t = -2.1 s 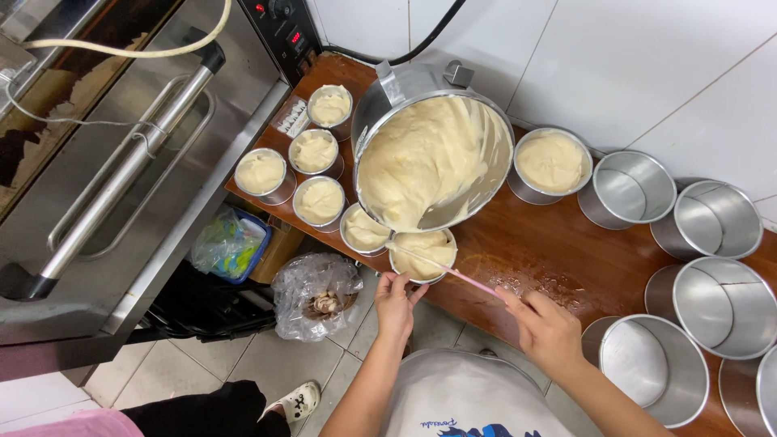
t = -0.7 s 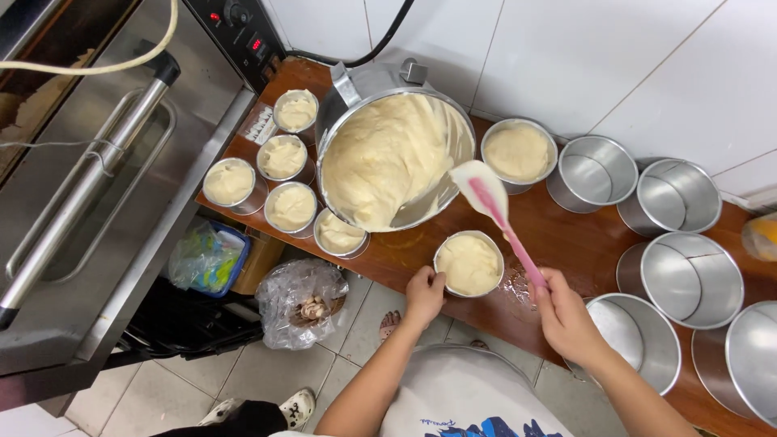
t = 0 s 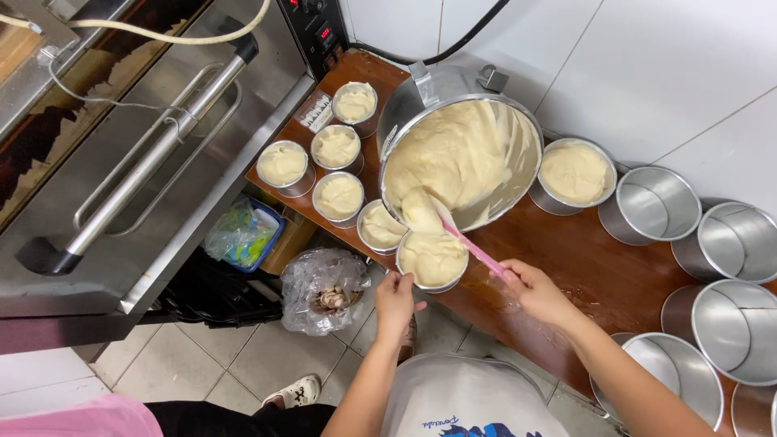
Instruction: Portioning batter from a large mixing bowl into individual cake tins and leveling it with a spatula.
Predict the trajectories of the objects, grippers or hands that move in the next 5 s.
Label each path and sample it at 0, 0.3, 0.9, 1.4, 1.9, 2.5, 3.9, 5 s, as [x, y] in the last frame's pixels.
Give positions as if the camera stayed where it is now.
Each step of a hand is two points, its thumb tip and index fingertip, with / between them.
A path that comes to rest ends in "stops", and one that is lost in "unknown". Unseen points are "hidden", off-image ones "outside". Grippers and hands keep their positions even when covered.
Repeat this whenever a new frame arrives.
pink-handled spatula: [464, 240] [480, 268] [538, 297] [482, 264] [541, 319] [574, 298] [575, 351] outside
smaller round cake tin with batter: [432, 259] [433, 260] [441, 264] [426, 260] [471, 269] [530, 281] [555, 288] [613, 279]
left hand: [410, 273]/[414, 282] [410, 276]/[411, 284] [415, 279]/[418, 289] [401, 275]/[405, 282] [440, 281]/[440, 290] [489, 265]/[477, 268] [512, 298]/[514, 266] [571, 282]/[562, 261]
right hand: [506, 275]/[493, 271] [533, 303]/[522, 289] [607, 349]/[583, 315] [547, 307]/[521, 274] [604, 369]/[578, 334] [624, 353]/[605, 316] [606, 430]/[600, 388] outside

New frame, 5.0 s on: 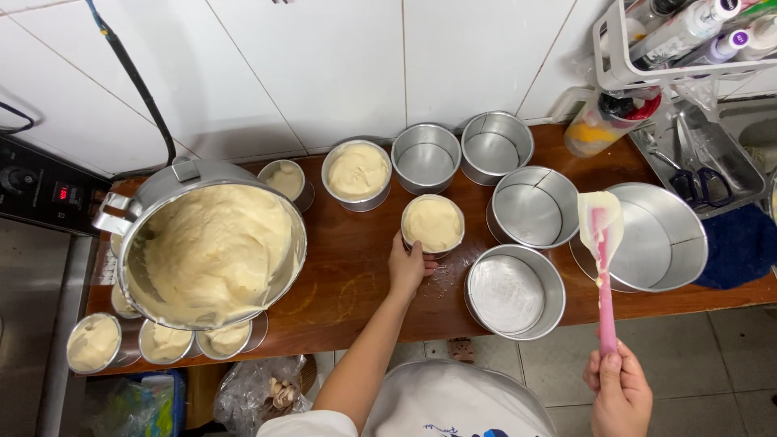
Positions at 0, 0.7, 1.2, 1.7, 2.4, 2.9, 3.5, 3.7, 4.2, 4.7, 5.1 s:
pink-handled spatula: [603, 277] [609, 279] [575, 223] [436, 245] [284, 211] [346, 266] [295, 216] [377, 226] [587, 182] [575, 179] [371, 229]
smaller round cake tin with batter: [432, 226] [456, 210] stops
medium round aluminium cake tin: [426, 157] [436, 145] [395, 268] [322, 303] [313, 303] [315, 299] [317, 303] [337, 292] [387, 232] [384, 242] [315, 309]
left hand: [418, 244]/[406, 230] [419, 171]/[422, 175] [370, 296]/[375, 300] [317, 330]/[326, 336] [311, 329]/[318, 340] [314, 326]/[318, 338] [315, 328]/[319, 338] [331, 317]/[335, 325] [379, 257]/[380, 265] [372, 265]/[376, 272] [308, 337]/[315, 343]
right hand: [609, 354]/[599, 335] [608, 349]/[598, 334] [561, 289]/[554, 278] [461, 297]/[455, 283] [343, 235]/[317, 216] [386, 285]/[373, 281] [347, 231]/[342, 219] [404, 237]/[397, 241] [584, 231]/[583, 231] [578, 226]/[573, 223] [423, 251]/[402, 230]

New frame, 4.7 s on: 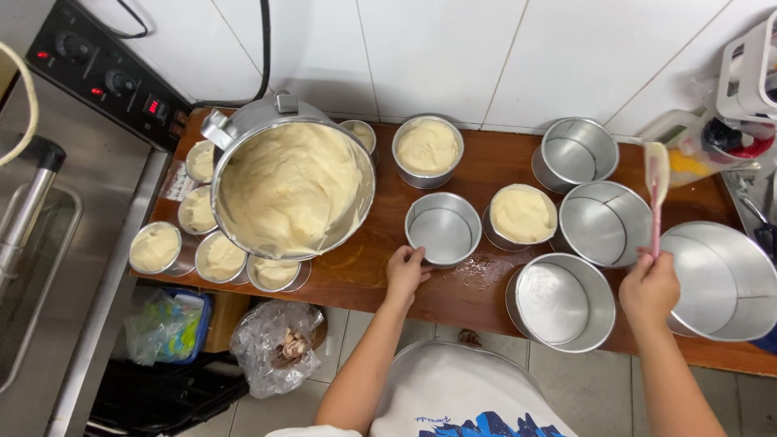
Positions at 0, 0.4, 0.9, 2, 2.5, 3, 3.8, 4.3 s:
pink-handled spatula: [657, 209] [436, 213] [334, 123] [390, 190] [398, 253] [415, 230] [376, 248] [405, 243]
large steel mixing bowl: [293, 182] [293, 182] [293, 182] [295, 181] [293, 209] [289, 205] [294, 205] [287, 201]
medium round aluminium cake tin: [442, 229] [360, 279] [314, 296] stops
left hand: [421, 250]/[423, 257] [344, 303]/[349, 311] [181, 111]/[209, 128] [239, 154]/[240, 151] [251, 196]/[249, 196] [239, 199]/[241, 199] [249, 195]/[248, 196] [240, 187]/[240, 191]
right hand: [648, 257]/[641, 254] [484, 246]/[469, 221] [367, 158]/[353, 128] [430, 220]/[400, 195] [453, 266]/[419, 253] [461, 268]/[434, 235] [424, 253]/[381, 242] [472, 266]/[434, 250]

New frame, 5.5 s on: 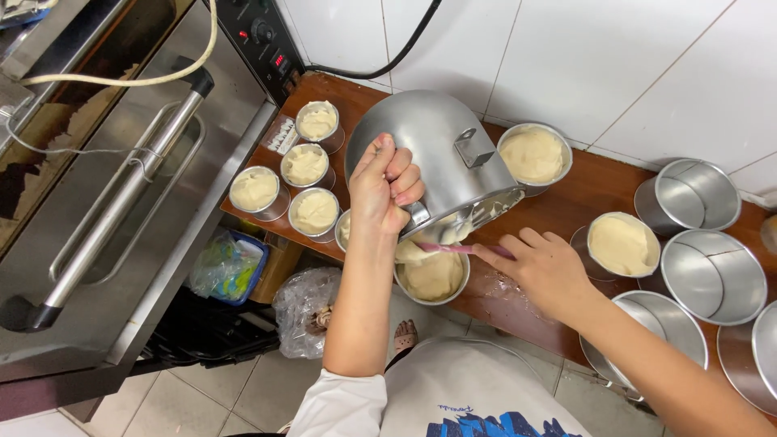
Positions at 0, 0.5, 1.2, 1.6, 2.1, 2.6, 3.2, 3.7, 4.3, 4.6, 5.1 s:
pink-handled spatula: [454, 249] [499, 274] [480, 297] [535, 318] [675, 348] [656, 265] [680, 277] [673, 272] outside outside [764, 335]
large steel mixing bowl: [433, 168] [427, 166] [491, 182] [565, 208] [539, 211] [525, 200] [535, 192] [528, 181] stops
medium round aluminium cake tin: [432, 272] [432, 272] [432, 272] [432, 272] [432, 272] [432, 272] [432, 272] [435, 278] [569, 305] [558, 308] [577, 311]
left hand: [385, 138]/[384, 143] [377, 131]/[376, 134] [421, 102]/[409, 90] [478, 135]/[472, 124] [436, 172]/[445, 157] [433, 152]/[440, 147] [418, 156]/[431, 175] [404, 292]/[400, 301] [514, 319]/[506, 330] [496, 312]/[487, 317] [514, 321]/[492, 327]
right hand: [518, 266]/[478, 250] [568, 321]/[536, 287] [534, 337]/[508, 308] [589, 359]/[564, 327] [638, 387]/[635, 381] [593, 291]/[589, 284] [608, 285]/[602, 284] [603, 283]/[599, 281] [701, 345]/[698, 343] [696, 352]/[693, 350] [682, 342]/[673, 339]

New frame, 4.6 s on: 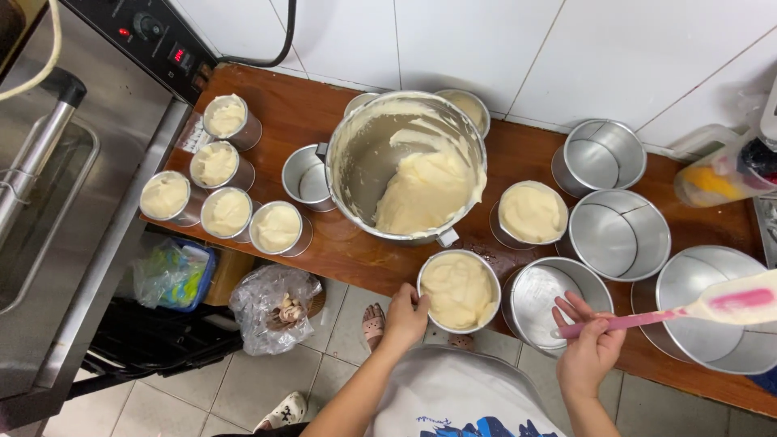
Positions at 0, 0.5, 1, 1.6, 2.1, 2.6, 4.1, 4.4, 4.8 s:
pink-handled spatula: [670, 314] [655, 294] [492, 329] [514, 299] [504, 299] [479, 287] [496, 295] [485, 298] [481, 294]
medium round aluminium cake tin: [459, 291] [473, 293] [474, 283] [474, 283] [466, 273] stops
left hand: [424, 298]/[417, 303] [438, 305]/[420, 313] [433, 298]/[433, 300] [439, 297]/[434, 299] [435, 291]/[434, 293] [429, 284]/[433, 287] stops
right hand: [598, 316]/[596, 315] [586, 308]/[579, 306] [557, 376]/[528, 340] [576, 364]/[554, 325] [556, 331]/[537, 298] [519, 293]/[510, 289] [524, 317]/[527, 310] [520, 316]/[518, 301] [517, 316]/[510, 295]

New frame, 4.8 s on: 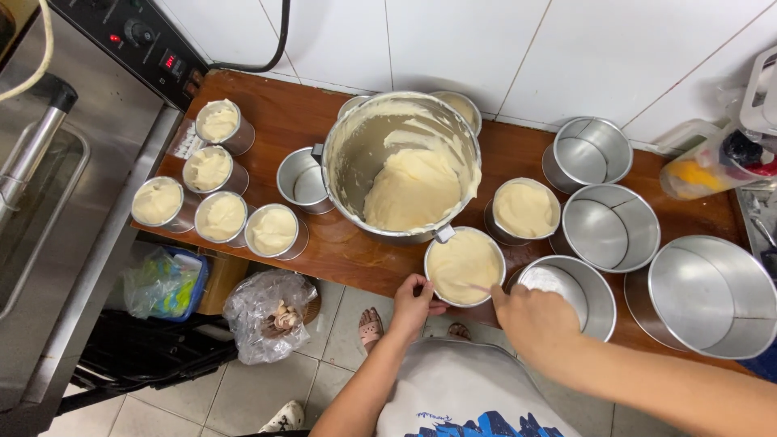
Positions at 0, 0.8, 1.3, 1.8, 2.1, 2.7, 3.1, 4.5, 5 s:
pink-handled spatula: [482, 289] [483, 255] [506, 283] [493, 272] [514, 285] [505, 311] [534, 305] [540, 215] [542, 278]
medium round aluminium cake tin: [465, 267] [466, 267] [466, 266] [464, 266] [468, 269] [477, 269] [472, 272] [246, 175] [278, 114]
left hand: [431, 284]/[432, 287] [432, 284]/[433, 287] [432, 284]/[433, 286] [432, 285]/[433, 289] [439, 289]/[436, 293] [450, 294]/[442, 296] [441, 290]/[441, 294] [217, 210]/[217, 214] [267, 136]/[270, 139]
right hand: [519, 309]/[511, 288] [522, 266]/[511, 247] [549, 319]/[538, 286] [533, 302]/[512, 265] [585, 346]/[554, 301] [548, 359]/[529, 347] [568, 350]/[548, 334] [625, 258]/[600, 231] [605, 331]/[586, 315]

